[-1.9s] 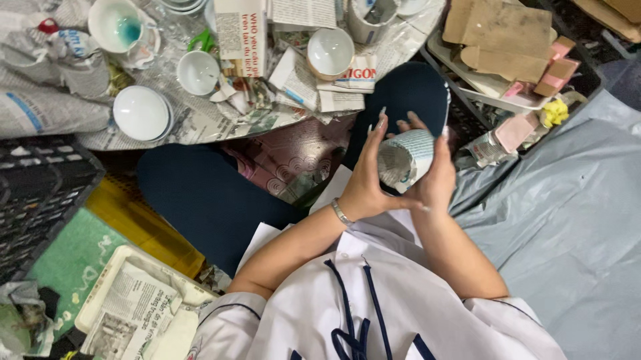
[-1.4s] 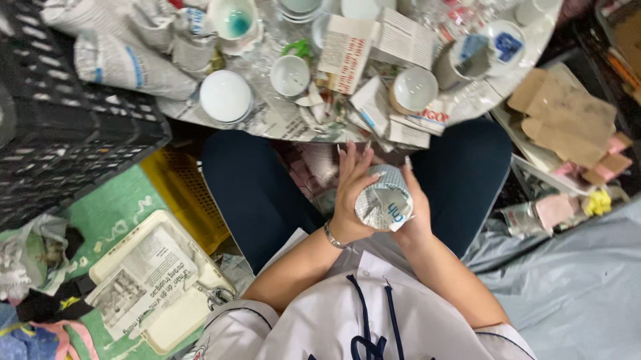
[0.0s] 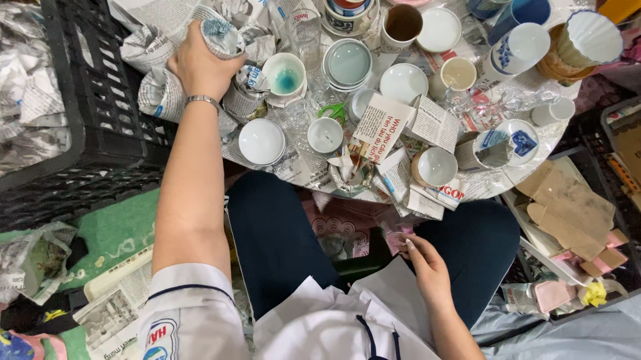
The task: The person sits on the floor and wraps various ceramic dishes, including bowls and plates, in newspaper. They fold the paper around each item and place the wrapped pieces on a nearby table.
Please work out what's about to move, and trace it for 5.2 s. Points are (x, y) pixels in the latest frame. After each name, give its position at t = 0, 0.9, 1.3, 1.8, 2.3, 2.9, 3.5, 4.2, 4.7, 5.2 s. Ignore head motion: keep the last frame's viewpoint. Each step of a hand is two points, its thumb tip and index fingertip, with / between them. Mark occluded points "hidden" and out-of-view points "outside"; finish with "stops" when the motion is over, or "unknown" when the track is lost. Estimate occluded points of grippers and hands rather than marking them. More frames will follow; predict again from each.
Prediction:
newspaper-wrapped cup: (220, 39) (266, 11) (265, 21) (267, 40) stops
torn newspaper sheet with red and blue headlines: (382, 127) (382, 127) (382, 127) (382, 127) (382, 127) (382, 127) (399, 124) (400, 262) (383, 243) (378, 231)
left hand: (243, 58)/(203, 21) (276, 47)/outside (272, 57)/(248, 1) (277, 42)/(250, 4) (293, 135)/(291, 107) (333, 174)/(332, 164) (348, 182)/(344, 166) (369, 244)/(378, 228) (358, 232)/(359, 228) (355, 233)/(352, 239)
right hand: (411, 247)/(404, 238) (409, 245)/(404, 235) (404, 243)/(399, 233) (395, 245)/(392, 233) (420, 228)/(423, 217) (383, 174)/(383, 147) (410, 159)/(414, 143) (422, 260)/(421, 251) (408, 259)/(430, 238) (373, 268)/(395, 240)

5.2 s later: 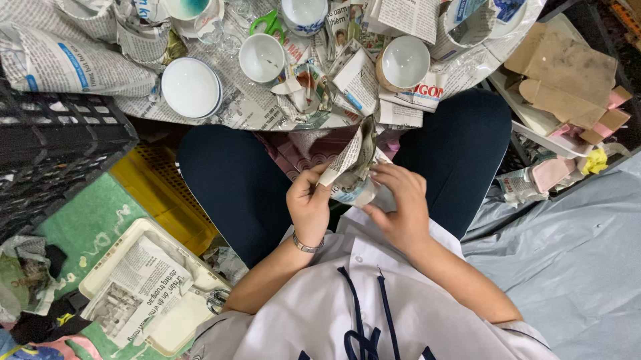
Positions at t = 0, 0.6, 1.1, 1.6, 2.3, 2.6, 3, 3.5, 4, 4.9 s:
torn newspaper sheet with red and blue headlines: (354, 168) (416, 154) (377, 159) (402, 180) (429, 174) (437, 176) (454, 181) (435, 185) (448, 197) (446, 169)
left hand: (330, 175)/(328, 184) (312, 163)/(318, 162) (380, 241)/(364, 216) (382, 214)/(371, 174) (349, 186)/(353, 163) (361, 157)/(347, 130) (432, 208)/(462, 193) (435, 224)/(446, 183) (416, 224)/(433, 193) (221, 5)/outside
right hand: (356, 209)/(373, 174) (477, 158)/(475, 151) (423, 184)/(426, 181) (449, 178)/(450, 174) (493, 154)/(492, 151) (520, 158)/(518, 154) (523, 172)/(532, 169) (464, 190)/(496, 162) (409, 233)/(407, 221) (431, 179)/(479, 155)

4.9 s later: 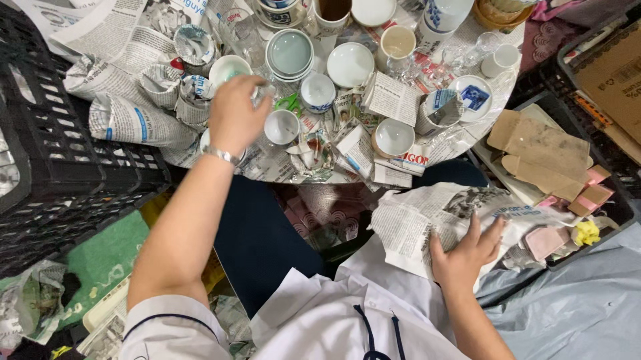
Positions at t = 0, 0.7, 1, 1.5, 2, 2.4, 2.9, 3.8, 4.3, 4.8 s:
torn newspaper sheet with red and blue headlines: (446, 225) (438, 222) (438, 220) (433, 219) (436, 215) (430, 215) (431, 218) (433, 218) stops
white cup with turquoise bottom: (229, 72) (234, 76) (233, 76) (236, 81) (231, 71) (256, 41) (349, 49) (359, 59) stops
left hand: (268, 93)/(263, 83) (225, 98)/(231, 94) (224, 88)/(225, 94) (226, 83)/(219, 90) (207, 75)/(206, 75) (227, 57)/(232, 60) (346, 72)/(342, 72) (232, 48)/(221, 42) (234, 81)/(234, 83) (230, 93)/(229, 87)

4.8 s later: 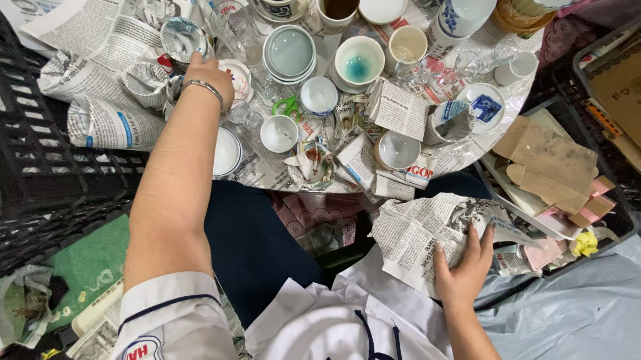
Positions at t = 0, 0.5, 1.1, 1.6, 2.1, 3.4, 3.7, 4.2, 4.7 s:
torn newspaper sheet with red and blue headlines: (436, 238) (435, 238) (433, 236) (436, 237) (436, 236) (439, 231) (440, 223) (434, 255) (426, 215)
small white plate with red and blue design: (234, 79) (234, 79) (234, 79) (237, 75) (237, 71) (257, 75) (338, 147) (538, 271) (502, 266)
left hand: (221, 96)/(220, 89) (223, 105)/(227, 95) (223, 120)/(217, 101) (223, 120)/(243, 96) (216, 103)/(224, 98) (212, 83)/(209, 66) (264, 150)/(263, 127) (426, 258)/(428, 249) (431, 292)/(443, 275)
right hand: (437, 248)/(472, 226) (438, 247)/(473, 225) (438, 248)/(474, 226) (438, 247)/(473, 227) (439, 247)/(475, 226) (441, 244)/(477, 223) (442, 238)/(479, 217) (456, 250)/(500, 230) (480, 254)/(493, 233)

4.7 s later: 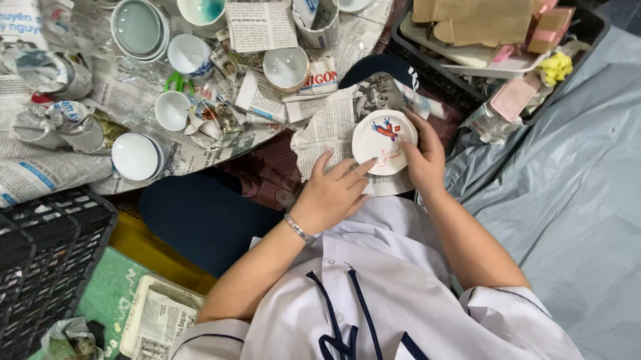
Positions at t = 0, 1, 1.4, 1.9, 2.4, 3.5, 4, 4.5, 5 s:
torn newspaper sheet with red and blue headlines: (340, 128) (370, 130) (368, 125) (373, 122) (369, 126) (376, 128) (370, 123) (363, 129) (363, 132)
left hand: (363, 199)/(366, 178) (376, 181)/(387, 162) (378, 195)/(383, 165) (379, 168)/(379, 164) (379, 167)/(378, 136) (395, 181)/(403, 149) (391, 181)/(394, 150) (388, 186)/(385, 159) (373, 167)/(354, 133)
right hand: (406, 140)/(411, 112) (401, 194)/(400, 171) (390, 187)/(384, 164) (427, 158)/(464, 136) (409, 151)/(409, 135) (454, 123)/(434, 124) (420, 151)/(417, 153) (388, 180)/(391, 145) (383, 186)/(381, 159)

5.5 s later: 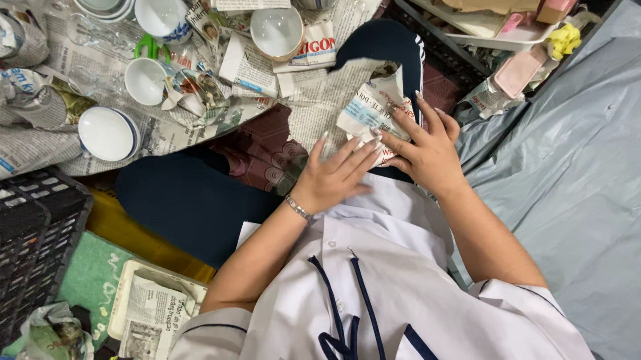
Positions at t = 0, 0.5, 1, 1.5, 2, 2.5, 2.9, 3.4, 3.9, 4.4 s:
torn newspaper sheet with red and blue headlines: (353, 110) (354, 107) (352, 107) (377, 100) (375, 96) (384, 96) (377, 100) (365, 94) (371, 92) (371, 93)
left hand: (372, 185)/(374, 153) (370, 159)/(373, 156) (369, 177)/(374, 154) (378, 173)/(378, 134) (384, 159)/(384, 131) (387, 157)/(392, 133) (385, 160)/(394, 137) (386, 166)/(393, 128) (378, 180)/(367, 127) (376, 143)/(374, 118)
right hand: (381, 164)/(378, 133) (371, 175)/(376, 134) (378, 157)/(380, 136) (391, 183)/(403, 139) (424, 116)/(425, 102) (437, 92)/(431, 95) (423, 121)/(423, 99) (382, 158)/(400, 112) (379, 148)/(401, 107) (380, 147)/(401, 111)

